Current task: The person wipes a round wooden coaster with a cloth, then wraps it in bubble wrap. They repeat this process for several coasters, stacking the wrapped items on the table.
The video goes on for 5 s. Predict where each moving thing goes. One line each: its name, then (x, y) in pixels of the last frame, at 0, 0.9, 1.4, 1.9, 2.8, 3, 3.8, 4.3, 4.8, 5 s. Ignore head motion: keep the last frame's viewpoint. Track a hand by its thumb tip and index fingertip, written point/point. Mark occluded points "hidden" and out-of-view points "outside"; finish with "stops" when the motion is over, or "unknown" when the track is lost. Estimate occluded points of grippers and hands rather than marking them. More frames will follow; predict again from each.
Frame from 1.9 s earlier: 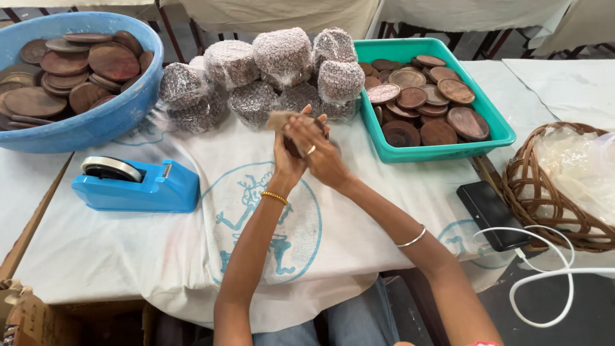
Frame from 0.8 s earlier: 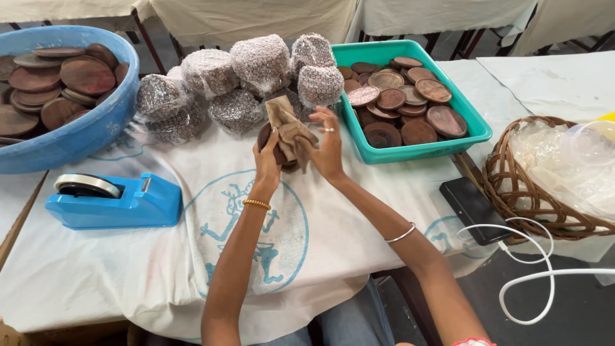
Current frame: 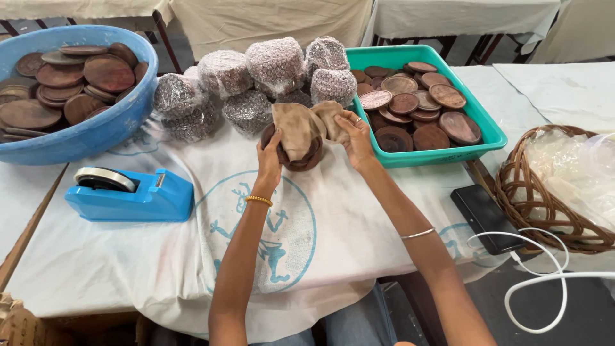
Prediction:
round dark wooden coaster: (277, 142) (270, 142) (273, 142) (279, 140) (276, 142) (287, 152) (284, 150) (287, 152) stops
beige wiping cloth: (307, 125) (287, 129) (313, 131) (303, 142) (279, 148) (301, 132) (290, 142) (292, 143) (288, 149) (304, 136)
left hand: (278, 130)/(280, 127) (265, 128)/(276, 121) (274, 131)/(282, 119) (293, 136)/(287, 122) (247, 138)/(284, 120) (260, 137)/(297, 129) (261, 137)/(307, 123) (268, 137)/(314, 130) (260, 138)/(306, 128) (260, 138)/(297, 125)
right hand: (338, 117)/(337, 112) (305, 145)/(320, 120) (336, 119)/(333, 115) (300, 150)/(305, 128) (283, 166)/(280, 155) (302, 144)/(301, 134) (293, 153)/(295, 145) (292, 159)/(293, 145) (287, 162)/(284, 153) (303, 145)/(301, 135)

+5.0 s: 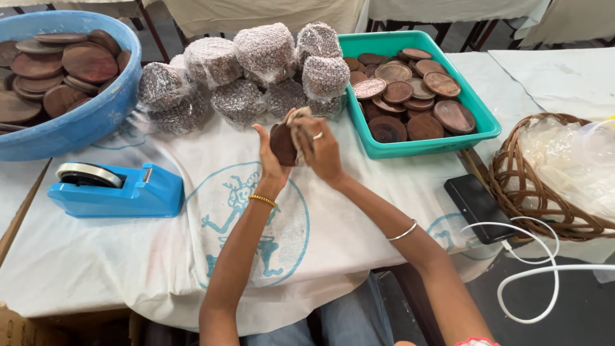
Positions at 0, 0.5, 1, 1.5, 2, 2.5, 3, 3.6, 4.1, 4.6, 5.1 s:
beige wiping cloth: (299, 123) (308, 119) (321, 117) (319, 121) (322, 121) (322, 123) (322, 125) (384, 82) (374, 117) stops
left hand: (253, 125)/(292, 111) (285, 129)/(293, 112) (289, 135)/(275, 111) (301, 149)/(284, 126) (307, 147)/(297, 121) outside outside outside outside outside outside
right hand: (298, 132)/(296, 122) (308, 125)/(306, 113) (320, 125)/(318, 113) (318, 130)/(314, 117) (322, 131)/(319, 117) (321, 131)/(318, 118) (320, 134)/(319, 122) (384, 82)/(394, 62) (387, 86)/(420, 67) (369, 75)/(395, 77) (368, 86)/(384, 85)

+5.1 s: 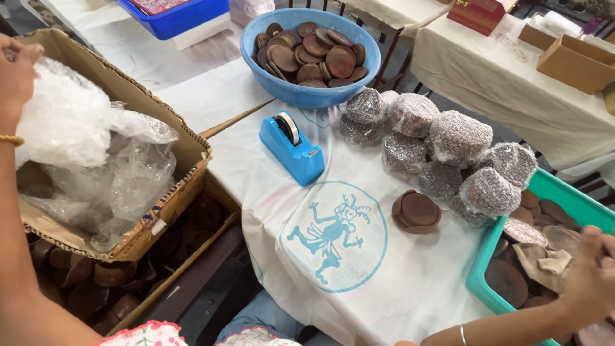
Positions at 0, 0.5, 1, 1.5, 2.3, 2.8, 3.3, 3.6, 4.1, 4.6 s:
sheet of clear bubble wrap: (62, 115) (204, 153) (197, 168) (236, 166) (491, 164) (501, 169) (474, 169) (447, 162) (437, 150) (443, 154)
left hand: (37, 50)/(38, 55) (194, 138)/(194, 119) (174, 180)/(168, 141) (169, 151)/(181, 137) unknown
right hand: (584, 237)/(600, 248) (245, 192)/(272, 132) (223, 170)/(224, 159) (281, 172)/(268, 159) (515, 177)/(531, 175) (522, 168)/(548, 162) (522, 172)/(535, 177) (496, 156)/(521, 154) (456, 166)/(464, 155) (483, 166)/(496, 156)

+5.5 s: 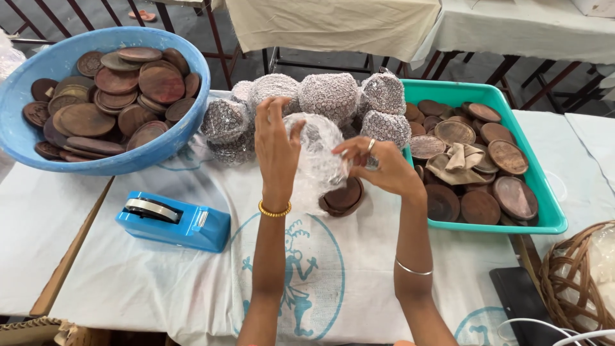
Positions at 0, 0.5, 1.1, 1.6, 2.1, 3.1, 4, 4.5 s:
sheet of clear bubble wrap: (317, 161) (339, 168) (344, 178) (329, 157) (334, 196) (327, 208) (322, 222) (319, 226)
left hand: (304, 119)/(286, 102) (350, 164)/(339, 131) (345, 151)/(338, 137) (280, 117)/(271, 119) (339, 148)/(328, 144) (349, 144)/(349, 140) (343, 132)/(340, 134) (362, 156)/(348, 152)
right hand: (348, 174)/(336, 151) (349, 152)/(359, 130) (363, 146)/(371, 125) (399, 141)/(404, 125) (357, 138)/(365, 120) (365, 137)/(372, 124) (359, 156)/(367, 142) (362, 143)/(365, 144)

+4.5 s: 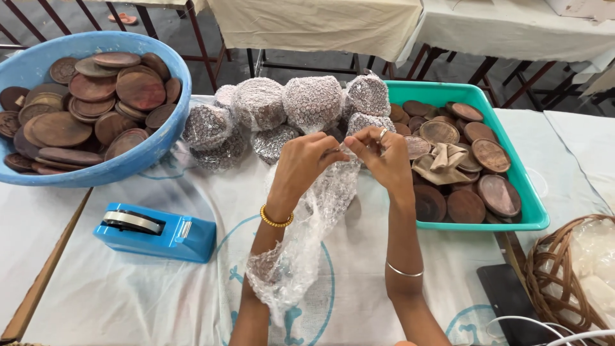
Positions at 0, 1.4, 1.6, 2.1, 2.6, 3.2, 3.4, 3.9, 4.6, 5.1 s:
sheet of clear bubble wrap: (307, 226) (304, 197) (302, 193) (321, 189) (319, 189) (325, 196) (325, 196) (334, 185) (285, 166) (298, 167)
left hand: (348, 154)/(334, 151) (295, 119)/(290, 124) (289, 119)/(284, 124) (332, 153)/(329, 133) (338, 154)/(330, 150) (343, 165)/(346, 162) (348, 175)/(350, 173) (335, 142)/(331, 145) (283, 119)/(282, 122) (295, 115)/(294, 117)
right hand: (347, 142)/(350, 143) (318, 195)/(328, 158) (297, 201)/(300, 166) (334, 150)/(343, 135) (345, 138)/(348, 134) (358, 134)/(361, 140) (363, 128)/(365, 135) (413, 110)/(403, 104) (375, 128)/(368, 123) (329, 171)/(330, 159)

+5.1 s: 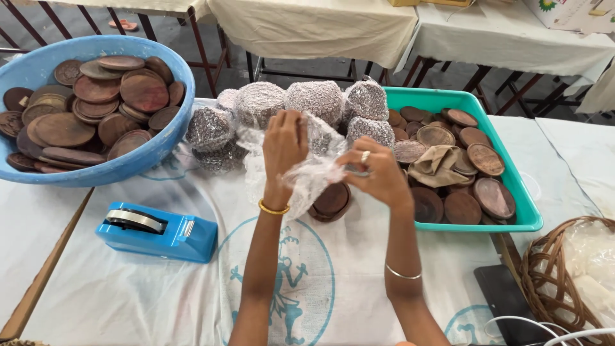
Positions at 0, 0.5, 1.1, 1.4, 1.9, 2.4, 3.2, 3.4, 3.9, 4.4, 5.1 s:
sheet of clear bubble wrap: (306, 171) (319, 174) (327, 181) (325, 177) (328, 182) (329, 184) (321, 175) (315, 171) (330, 171) (317, 148) (300, 154)
left hand: (303, 120)/(301, 122) (326, 133)/(310, 123) (333, 138)/(320, 129) (335, 136)/(323, 115) (345, 143)/(342, 138) (340, 133)/(340, 139) (332, 128)/(330, 135) (317, 125)/(312, 126) (335, 133)/(304, 98) (300, 131)/(299, 125) (256, 126)/(248, 111)
right hand: (337, 176)/(339, 163) (366, 197)/(361, 165) (337, 161)/(355, 139) (351, 150)/(358, 142) (347, 151)/(352, 131) (344, 147)/(347, 138) (326, 169)/(342, 140) (337, 170)/(349, 156) (351, 137)/(360, 128) (351, 145)/(352, 139) (326, 165)/(354, 142)

